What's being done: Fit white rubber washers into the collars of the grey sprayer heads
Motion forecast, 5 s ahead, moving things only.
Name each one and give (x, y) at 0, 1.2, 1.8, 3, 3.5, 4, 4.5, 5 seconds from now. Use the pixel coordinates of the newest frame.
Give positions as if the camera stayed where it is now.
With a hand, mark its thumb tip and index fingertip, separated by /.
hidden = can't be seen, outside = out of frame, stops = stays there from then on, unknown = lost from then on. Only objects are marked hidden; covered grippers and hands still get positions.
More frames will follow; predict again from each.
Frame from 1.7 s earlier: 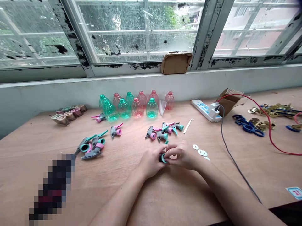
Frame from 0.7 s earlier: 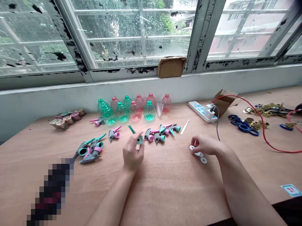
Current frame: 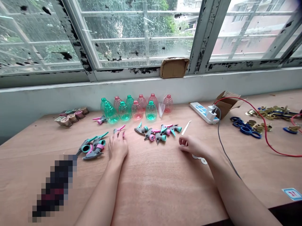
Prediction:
grey sprayer head with pink collar: (118, 132) (157, 152) stops
left hand: (123, 140)/(125, 132) (160, 155)/(164, 149) (159, 154)/(162, 147) (159, 157)/(163, 147) stops
right hand: (183, 149)/(182, 148) (161, 152)/(164, 152) (162, 151)/(159, 149) (162, 154)/(158, 153) stops

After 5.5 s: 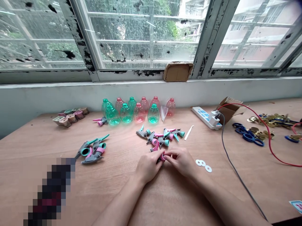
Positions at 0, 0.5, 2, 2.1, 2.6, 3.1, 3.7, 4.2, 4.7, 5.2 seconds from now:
grey sprayer head with pink collar: (160, 156) (145, 141) (141, 139) stops
grey sprayer head with pink collar: (94, 156) (94, 156) hidden hidden (134, 143) (165, 162) (168, 163) (163, 160) stops
grey sprayer head with teal collar: (98, 145) (98, 145) (127, 142) (125, 142) (119, 138) stops
white rubber washer: (199, 162) (199, 162) hidden hidden (176, 152) (172, 155) (173, 162) (166, 161) (166, 160) hidden
left hand: (162, 159)/(167, 151) (144, 147)/(151, 136) (129, 147)/(132, 140) (127, 146)/(129, 140) (139, 143)/(140, 137) (167, 169)/(169, 154) (167, 167)/(172, 160) (165, 165)/(171, 156) stops
right hand: (165, 156)/(162, 157) (195, 152)/(201, 153) (174, 155)/(173, 153) (174, 154)/(173, 153) (172, 152)/(175, 151) (170, 158)/(169, 154) (172, 165)/(170, 162) (167, 163)/(167, 160) (167, 161)/(164, 160) (166, 161)/(164, 161)

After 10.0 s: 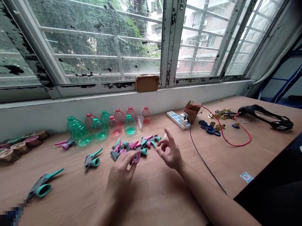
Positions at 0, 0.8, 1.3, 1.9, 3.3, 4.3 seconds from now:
grey sprayer head with pink collar: (134, 157) (117, 157) stops
grey sprayer head with teal collar: (91, 162) (94, 162) (100, 159) (96, 155) (137, 171) (138, 172)
white rubber washer: hidden (179, 163) (166, 164) (147, 164) (139, 171) (140, 172)
left hand: (135, 161)/(140, 152) (99, 163)/(97, 154) (98, 164)/(101, 157) (102, 157)/(100, 152) (139, 173)/(142, 168) (139, 174)/(142, 168)
right hand: (157, 151)/(161, 131) (182, 168)/(178, 162) (165, 162)/(163, 157) (146, 166)/(146, 162) (141, 168)/(140, 168) (142, 169)/(141, 171)

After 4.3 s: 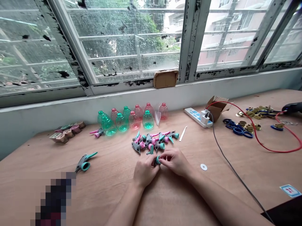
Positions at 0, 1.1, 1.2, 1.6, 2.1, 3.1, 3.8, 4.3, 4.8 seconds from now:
grey sprayer head with teal collar: (156, 161) (133, 149) (129, 151) stops
grey sprayer head with teal collar: (83, 164) (83, 164) (83, 164) (96, 160) (110, 154) (156, 156) (157, 153) (157, 154) (158, 157)
white rubber washer: (204, 167) (204, 167) (204, 167) (198, 167) (168, 167) (160, 158) (159, 155) (159, 157) (160, 158)
left hand: (157, 164)/(160, 159) (131, 152)/(132, 142) (124, 151)/(122, 143) (109, 154)/(106, 154) (112, 156)/(119, 151) (156, 158)/(159, 151) (157, 157)/(160, 150) (157, 157)/(160, 152) (156, 160)/(161, 155)
right hand: (160, 160)/(158, 161) (198, 166)/(193, 156) (201, 168)/(197, 156) (201, 171)/(192, 164) (170, 173)/(165, 171) (161, 158)/(161, 157) (159, 155)/(161, 154) (159, 158)/(162, 156) (158, 159)/(163, 159)

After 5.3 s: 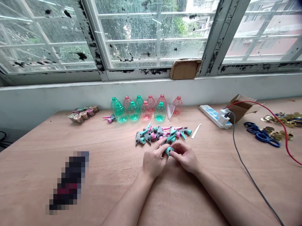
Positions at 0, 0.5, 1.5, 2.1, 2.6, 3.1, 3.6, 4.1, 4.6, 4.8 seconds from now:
grey sprayer head with teal collar: (168, 149) (168, 148) (141, 133) (129, 138) stops
left hand: (167, 152)/(172, 146) (166, 152)/(171, 145) (140, 139)/(144, 130) (150, 147)/(156, 145) (165, 160)/(169, 157) (166, 160)/(169, 157) (164, 156)/(168, 153) (163, 154)/(168, 152) (165, 156)/(167, 154) (164, 157)/(167, 154)

